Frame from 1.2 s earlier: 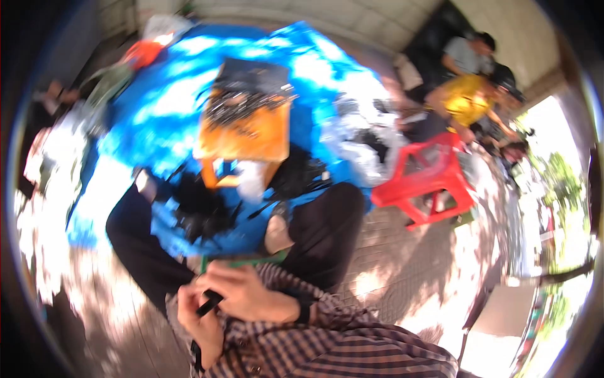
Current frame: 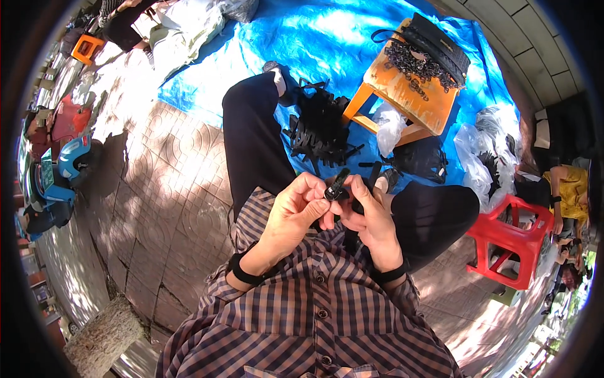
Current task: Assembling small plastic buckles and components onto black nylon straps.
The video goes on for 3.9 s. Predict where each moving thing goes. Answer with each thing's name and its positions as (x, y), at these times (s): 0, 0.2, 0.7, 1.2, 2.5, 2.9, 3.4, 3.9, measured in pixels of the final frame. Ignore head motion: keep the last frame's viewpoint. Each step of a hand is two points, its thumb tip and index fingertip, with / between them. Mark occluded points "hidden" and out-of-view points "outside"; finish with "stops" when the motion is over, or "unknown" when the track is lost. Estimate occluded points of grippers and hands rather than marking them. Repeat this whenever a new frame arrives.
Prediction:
small bunch of black nylon straps: (369, 182) (379, 180) (370, 176) (383, 183) (379, 189) (382, 178) (381, 175) (384, 170)
left hand: (327, 198)/(326, 195) (332, 203)/(336, 206) (330, 206)/(343, 209) (329, 202)/(336, 202) (340, 207)/(329, 219) (333, 198)/(347, 207) (338, 202)/(348, 214) (331, 202)/(342, 211)
right hand: (355, 179)/(340, 184) (355, 176)/(346, 169) (341, 170)/(337, 166) (353, 184)/(348, 188) (355, 186)/(348, 195) (367, 171)/(356, 177) (357, 170)/(360, 157) (368, 163)/(359, 163)

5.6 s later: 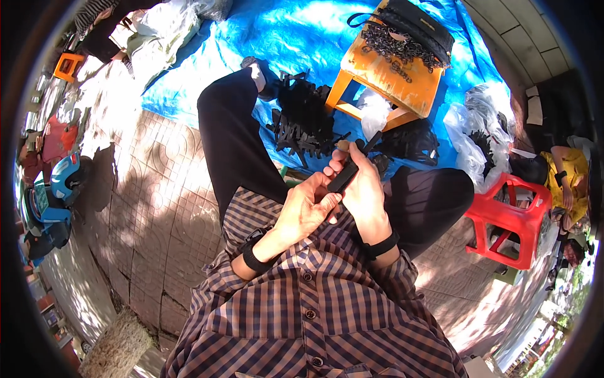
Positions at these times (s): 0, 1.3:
short black nylon strap with plastic buckle: (342, 179) (306, 182)
left hand: (342, 198)/(336, 193) (287, 180)/(292, 176)
right hand: (359, 143)/(343, 152) (305, 197)/(310, 197)

